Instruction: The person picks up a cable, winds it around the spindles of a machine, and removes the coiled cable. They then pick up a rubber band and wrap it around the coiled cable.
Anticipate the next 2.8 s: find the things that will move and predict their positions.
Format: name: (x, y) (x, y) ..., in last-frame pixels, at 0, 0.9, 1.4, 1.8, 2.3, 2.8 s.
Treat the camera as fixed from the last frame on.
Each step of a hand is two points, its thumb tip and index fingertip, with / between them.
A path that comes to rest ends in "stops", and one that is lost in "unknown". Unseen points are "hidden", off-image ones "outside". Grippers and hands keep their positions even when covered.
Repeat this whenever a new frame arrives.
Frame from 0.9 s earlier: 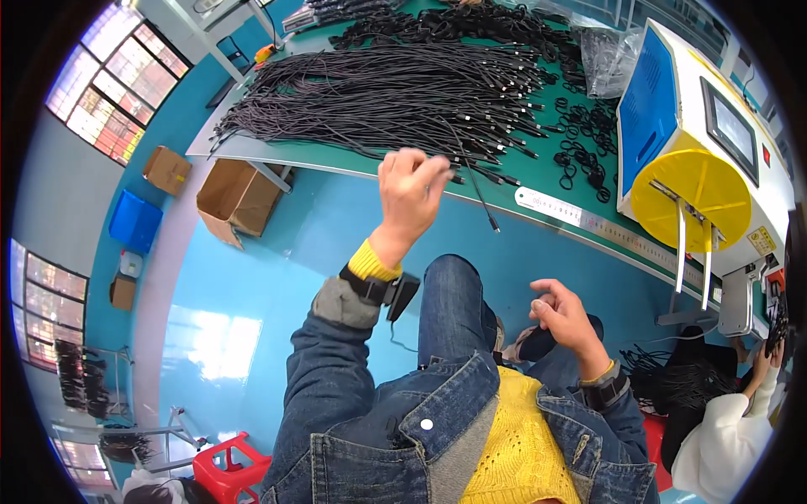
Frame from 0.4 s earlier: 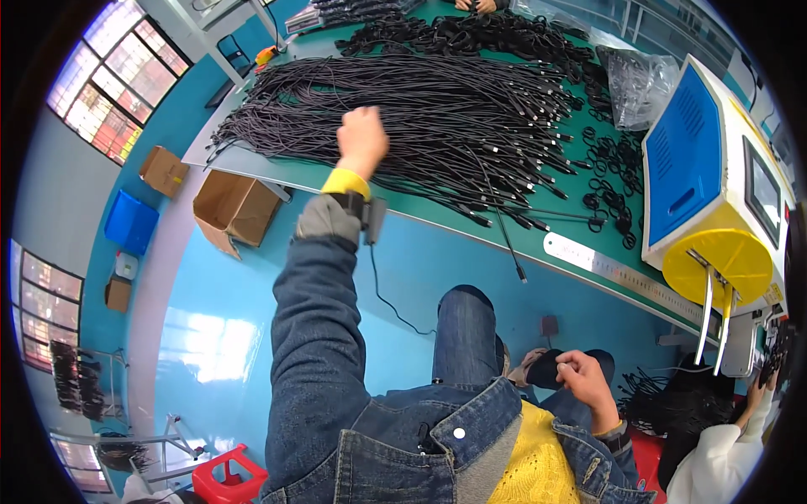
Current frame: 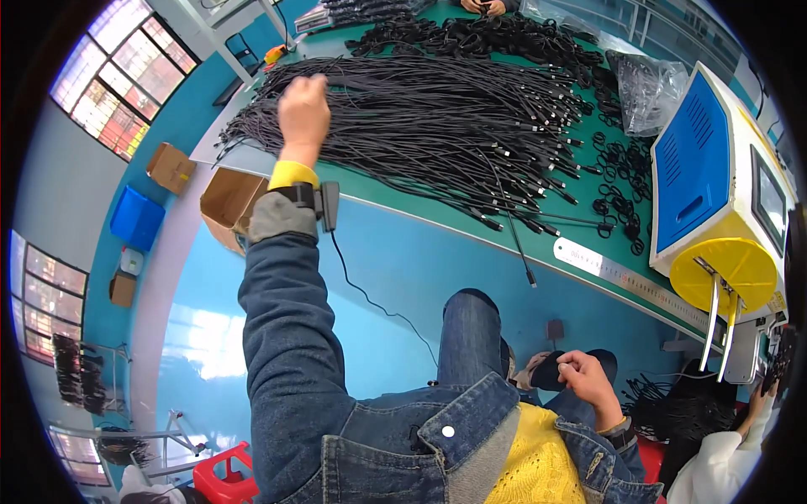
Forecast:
black cable with connectors: (323, 83) (503, 376) (506, 307) (527, 329) (677, 337) (686, 271)
left hand: (326, 100)/(327, 97) (505, 387)/(508, 376) (505, 153)/(525, 173) (579, 268)/(579, 266) (698, 350)/(699, 344) (707, 286)/(705, 281)
right hand: (561, 367)/(559, 363) (541, 338)/(547, 297) (523, 353)/(519, 342) (631, 350)/(653, 337) (719, 371)/(735, 364) (719, 300)/(719, 306)

